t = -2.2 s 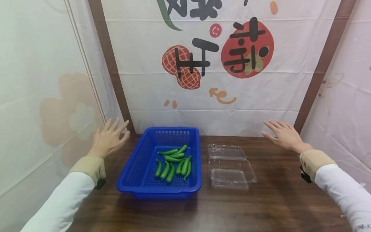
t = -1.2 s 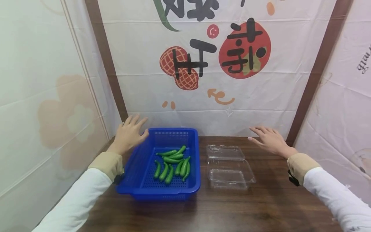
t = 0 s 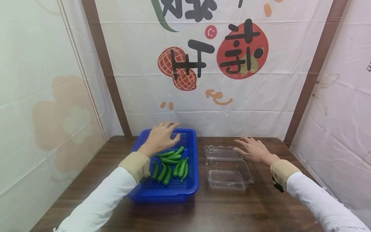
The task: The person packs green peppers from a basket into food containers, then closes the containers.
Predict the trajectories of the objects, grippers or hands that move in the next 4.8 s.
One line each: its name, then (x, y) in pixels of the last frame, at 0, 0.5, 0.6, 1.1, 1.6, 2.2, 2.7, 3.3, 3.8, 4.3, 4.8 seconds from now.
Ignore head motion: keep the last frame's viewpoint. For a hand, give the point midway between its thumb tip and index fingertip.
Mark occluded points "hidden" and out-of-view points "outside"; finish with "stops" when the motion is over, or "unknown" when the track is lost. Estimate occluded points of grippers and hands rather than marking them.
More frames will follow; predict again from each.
clear plastic clamshell container: (228, 168) (228, 168) (228, 168) (228, 168) (228, 168) (228, 171) (227, 163) stops
left hand: (173, 130) (184, 139) (186, 141) (196, 158) (200, 171) (200, 177) (201, 176) (201, 177) (201, 179) (199, 165) (174, 148)
right hand: (227, 145) (226, 151) (227, 151) (228, 152) (229, 153) stops

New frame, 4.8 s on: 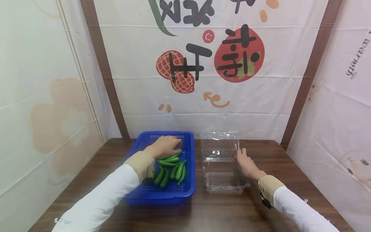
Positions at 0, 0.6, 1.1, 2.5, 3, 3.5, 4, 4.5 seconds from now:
green pepper: hidden (152, 173) (152, 173) hidden (158, 157) (169, 153) (186, 151) (202, 153)
left hand: (171, 149) (151, 160) (149, 170) unknown

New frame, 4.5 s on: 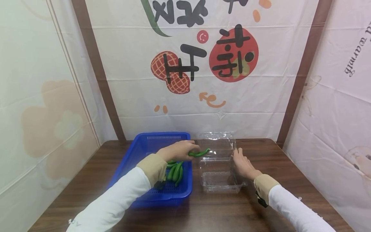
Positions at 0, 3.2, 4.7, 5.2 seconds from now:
green pepper: (199, 154) (219, 180) stops

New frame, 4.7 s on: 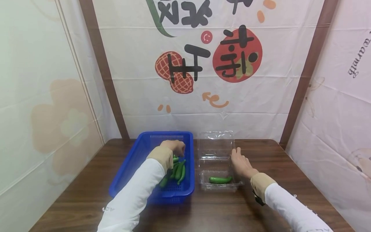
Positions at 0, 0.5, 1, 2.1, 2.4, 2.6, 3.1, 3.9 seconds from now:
green pepper: (179, 171) (179, 171) (179, 171) (180, 160) (180, 154) (181, 149) (188, 142) (212, 146)
left hand: (174, 157) (174, 163) (174, 166) (173, 162) (173, 160) (174, 152) (181, 145) (197, 150)

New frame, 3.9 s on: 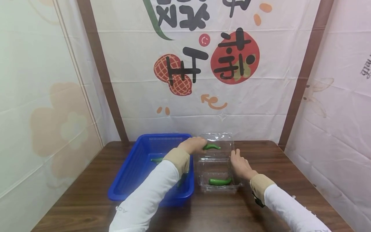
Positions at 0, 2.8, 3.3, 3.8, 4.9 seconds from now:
green pepper: (211, 147) hidden (217, 176) stops

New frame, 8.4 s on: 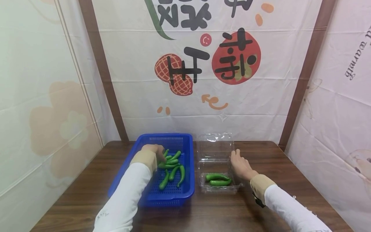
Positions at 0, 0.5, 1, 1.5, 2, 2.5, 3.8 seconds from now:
green pepper: (164, 155) (171, 151) (181, 149) (190, 150) (204, 151) (210, 155) (214, 165)
left hand: (156, 159) (161, 156) (169, 153) (177, 153) (190, 155) (196, 158) (199, 168)

